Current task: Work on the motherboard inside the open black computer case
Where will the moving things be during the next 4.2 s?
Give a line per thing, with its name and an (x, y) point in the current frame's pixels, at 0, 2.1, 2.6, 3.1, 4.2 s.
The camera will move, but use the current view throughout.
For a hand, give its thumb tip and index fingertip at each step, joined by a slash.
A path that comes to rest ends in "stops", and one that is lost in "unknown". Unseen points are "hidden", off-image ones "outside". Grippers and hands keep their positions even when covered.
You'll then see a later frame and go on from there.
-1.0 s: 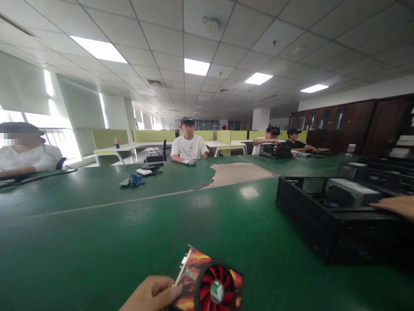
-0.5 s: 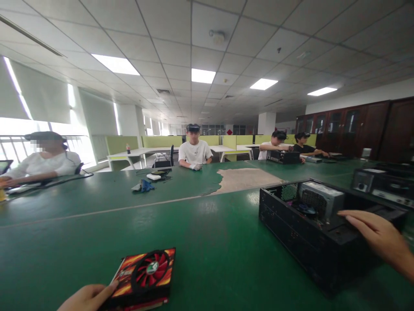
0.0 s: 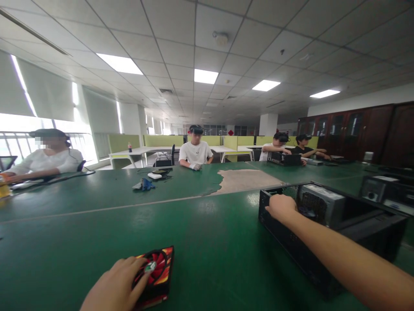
red graphics card with fan: (153, 274) (144, 275) stops
black computer case with grey power supply: (330, 232) (281, 262) stops
left hand: (151, 268)/(151, 263) (275, 300)/(277, 300) (259, 280)/(258, 272) (263, 288)/(265, 283) (260, 293)/(263, 280)
right hand: (268, 205)/(275, 205) (314, 290)/(297, 264) (280, 267)/(279, 257) (284, 285)/(278, 274) (303, 283)/(290, 273)

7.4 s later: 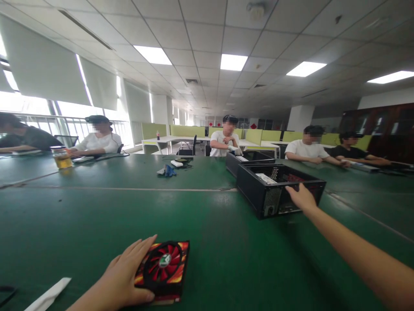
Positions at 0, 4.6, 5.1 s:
red graphics card with fan: (163, 268) (157, 236) (157, 240)
left hand: (142, 291)/(154, 239) (160, 261)/(158, 266) (150, 256)/(134, 278)
right hand: (288, 186)/(297, 187) outside outside

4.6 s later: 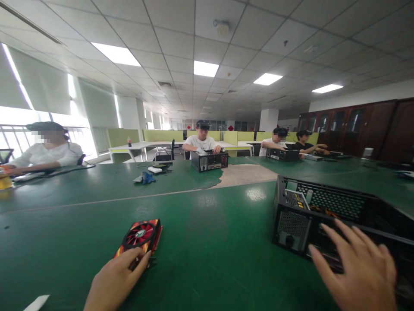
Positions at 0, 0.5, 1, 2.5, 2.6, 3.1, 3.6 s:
black computer case with mesh panel: (336, 223) (329, 227) (262, 259) (244, 262) stops
left hand: (148, 255)/(145, 263) (140, 245)/(126, 269) (248, 227)/(244, 223) (234, 280)/(237, 269) (232, 278)/(235, 268) (227, 280)/(235, 268) (227, 286)/(235, 274)
right hand: (319, 251)/(328, 228) (337, 219)/(337, 230) (274, 303)/(267, 306) (266, 274)/(265, 266) (266, 275)/(264, 266) (265, 280)/(263, 268) (270, 281)/(264, 268)

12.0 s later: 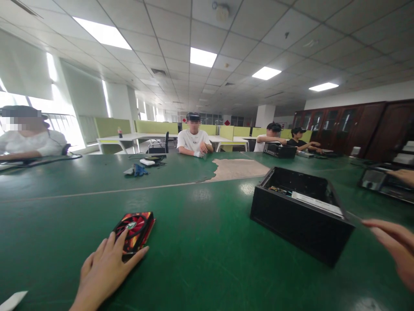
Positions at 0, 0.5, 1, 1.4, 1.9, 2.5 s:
black computer case with teal fan: (299, 213) (298, 217) (274, 250) (256, 248) stops
teal CPU cooler fan: hidden hidden (267, 253) (267, 253) (265, 266) (243, 276)
left hand: (142, 247)/(123, 233) (154, 241)/(138, 222) (265, 183)/(258, 180) (247, 235)/(255, 239) (245, 240)/(250, 242) (240, 245)/(242, 238)

